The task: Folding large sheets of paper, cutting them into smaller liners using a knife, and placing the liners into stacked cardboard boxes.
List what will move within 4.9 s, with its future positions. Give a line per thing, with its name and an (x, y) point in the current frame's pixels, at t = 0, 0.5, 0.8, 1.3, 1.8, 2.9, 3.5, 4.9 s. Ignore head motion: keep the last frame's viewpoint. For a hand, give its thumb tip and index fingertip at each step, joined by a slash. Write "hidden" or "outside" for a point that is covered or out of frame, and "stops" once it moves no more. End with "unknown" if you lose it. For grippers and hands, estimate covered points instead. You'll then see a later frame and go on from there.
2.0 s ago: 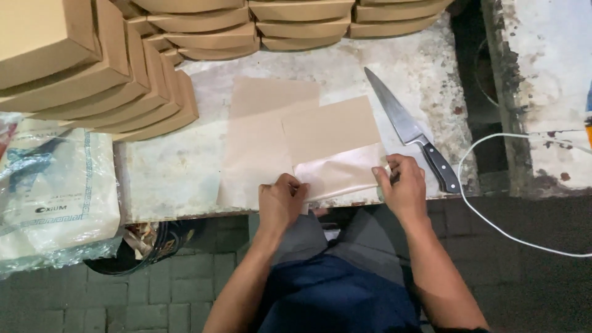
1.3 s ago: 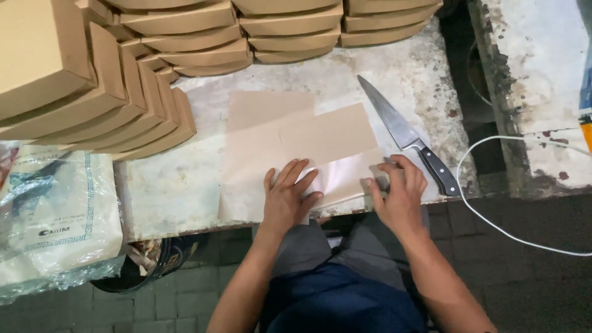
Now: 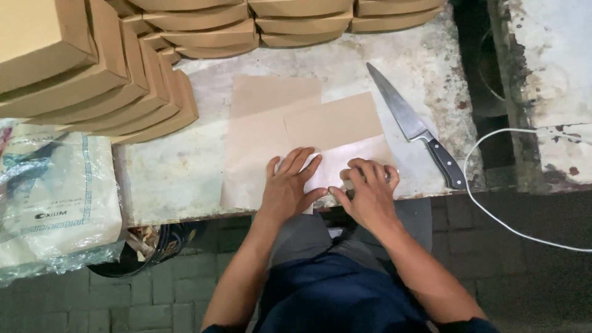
folded brown wax paper: (339, 144) (337, 145) (334, 139) (351, 163) (344, 158) (333, 186) (337, 164) (361, 169)
large brown paper sheet: (261, 137) (261, 137) (261, 137) (290, 179) (262, 170) (237, 155) stops
left hand: (326, 190)/(319, 157) (319, 200)/(318, 160) (333, 200)/(322, 161) (329, 166)/(320, 140) (287, 159)/(274, 127) (350, 169)/(372, 163) (343, 229)/(341, 200) (307, 188)/(319, 180)
right hand: (334, 187)/(345, 175) (389, 180)/(409, 170) (406, 180)/(417, 174) (370, 198)/(374, 177) (368, 208)/(369, 178) (414, 241)/(412, 226) (395, 183)/(402, 152) (404, 197)/(400, 190)

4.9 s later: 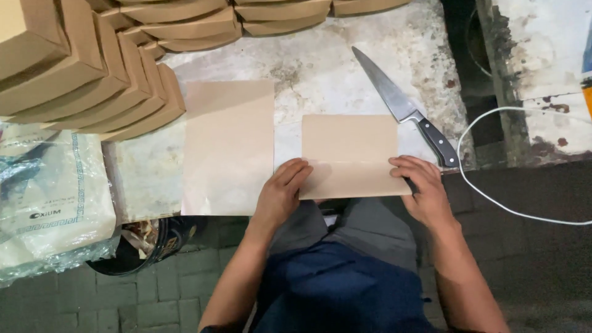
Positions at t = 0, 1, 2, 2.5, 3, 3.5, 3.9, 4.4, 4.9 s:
folded brown wax paper: (352, 156) (355, 152) (353, 152) (357, 148) (348, 156) (338, 147) (329, 153) (326, 135) (327, 131)
black-handled chef's knife: (405, 109) (405, 109) (405, 109) (405, 109) (405, 109) (405, 109) (407, 113) (414, 183) (401, 233)
left hand: (298, 179)/(310, 170) (308, 172)/(304, 170) (308, 169)/(321, 143) (336, 168)/(342, 150) (330, 181)/(332, 149) (318, 190)/(308, 154) (311, 215)/(315, 171) (337, 188)/(325, 159) (349, 182)/(328, 154)
right hand: (396, 182)/(391, 175) (390, 172)/(404, 164) (383, 166)/(386, 157) (375, 160)/(381, 144) (354, 170)/(359, 137) (402, 180)/(412, 150) (424, 154)/(443, 120) (421, 232)/(423, 207) (421, 282)/(415, 259)

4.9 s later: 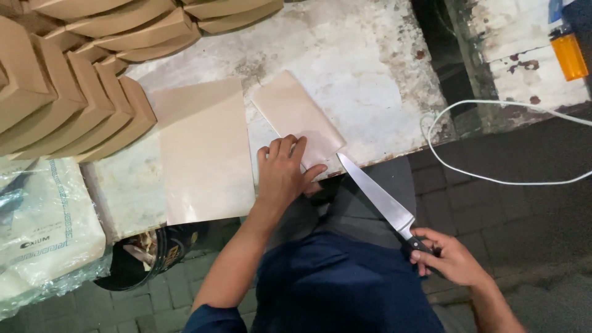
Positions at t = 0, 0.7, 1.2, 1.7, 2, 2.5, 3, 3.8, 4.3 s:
folded brown wax paper: (298, 117) (302, 116) (320, 124) (319, 128) (322, 128) (300, 108) (312, 128) (336, 162) (337, 158)
black-handled chef's knife: (390, 209) (380, 202) (330, 173) (340, 171) (351, 175) (398, 184) (390, 215) (357, 182) (388, 160)
left hand: (327, 165)/(302, 141) (326, 156)/(307, 136) (342, 122)/(310, 88) (344, 133)/(312, 88) (345, 135)/(315, 86) (344, 175)/(333, 140) (319, 158)/(323, 151) (357, 134)/(362, 103) (358, 138)/(359, 106)
right hand: (414, 255)/(407, 233) (399, 245)/(392, 224) (330, 199)/(325, 192) (344, 208)/(341, 207) (356, 208)/(358, 210) (392, 224)/(388, 220) (396, 250)/(388, 247) (346, 218)/(348, 220) (369, 194)/(364, 194)

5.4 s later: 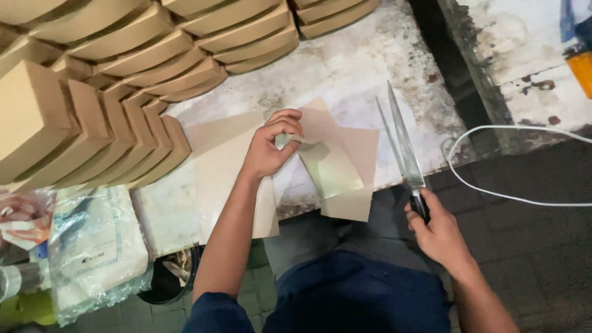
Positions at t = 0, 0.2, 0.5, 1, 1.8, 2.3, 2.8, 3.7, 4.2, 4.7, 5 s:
folded brown wax paper: (322, 152) (298, 137) (279, 149) (273, 150) (336, 146) (343, 137) (338, 142) (346, 144) (342, 149) (342, 154) (345, 160)
black-handled chef's knife: (410, 165) (410, 162) (405, 163) (393, 172) (435, 250) (434, 243) (431, 230) (371, 191) (371, 188) (377, 183) (380, 192)
left hand: (301, 142)/(301, 140) (274, 153)/(273, 157) (258, 189)/(271, 186) (244, 171)/(247, 194) (296, 129)/(287, 140) (302, 124)/(307, 123) (302, 119)/(313, 115) (369, 160)/(338, 125) (370, 166)/(348, 128) (370, 174)/(352, 133) (373, 188)/(364, 142)
right hand: (414, 214)/(419, 193) (417, 209)/(422, 189) (414, 208)/(415, 191) (406, 215)/(403, 201) (460, 283)/(439, 270) (450, 277)/(428, 267) (440, 273)/(420, 264) (369, 233)/(359, 225) (373, 227)/(367, 225) (377, 228)/(371, 220) (378, 230)/(369, 223)

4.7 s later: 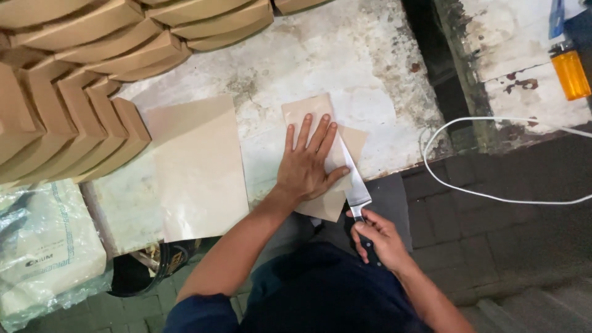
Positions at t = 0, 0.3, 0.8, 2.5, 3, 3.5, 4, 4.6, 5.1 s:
folded brown wax paper: (319, 148) (322, 156) (332, 169) (281, 167) stops
black-handled chef's knife: (355, 187) (359, 203) (360, 171) (271, 158) stops
brown cardboard clamshell box: hidden hidden hidden hidden hidden (326, 180) (341, 207) (332, 219) (292, 165)
left hand: (348, 170)/(330, 125) (350, 185)/(343, 136) (350, 153)/(341, 116) unknown
right hand: (353, 224)/(347, 215) (354, 227)/(345, 218) (341, 214)/(337, 210) (327, 254)/(322, 249) (351, 235)/(343, 229) (359, 211)/(388, 129) (385, 224)/(383, 160) (359, 216)/(352, 177) (366, 261)/(349, 183)

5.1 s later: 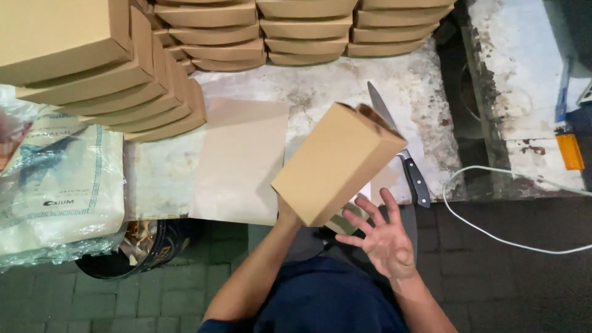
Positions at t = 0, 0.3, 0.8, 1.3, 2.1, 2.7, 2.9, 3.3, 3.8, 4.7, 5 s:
folded brown wax paper: (358, 147) (358, 147) (358, 147) (348, 166) (345, 154) (438, 179) (428, 188) (424, 198) (415, 202) (409, 214) (411, 213)
brown cardboard clamshell box: (339, 165) (379, 199) (407, 191) (463, 205) (437, 190) (401, 184) (398, 183) (396, 187) (377, 190) (370, 195) (393, 188)
left hand: (285, 151)/(298, 152) (323, 190)/(322, 171) (340, 198)/(338, 157) (343, 223)/(351, 192) (329, 197)/(322, 190) (393, 215)/(400, 208) (390, 231)/(398, 224) (372, 237)/(386, 232) (398, 226)/(419, 192) (388, 231)/(412, 201) (366, 223)/(389, 204)
right hand: (396, 255)/(385, 190) (430, 250)/(391, 201) (442, 219)/(430, 205) (495, 245)/(492, 202) (480, 220)/(461, 197) (449, 211)/(419, 193) (446, 214)/(415, 197) (447, 230)/(412, 200) (423, 235)/(402, 206) (431, 224)/(408, 202) (448, 235)/(416, 207)

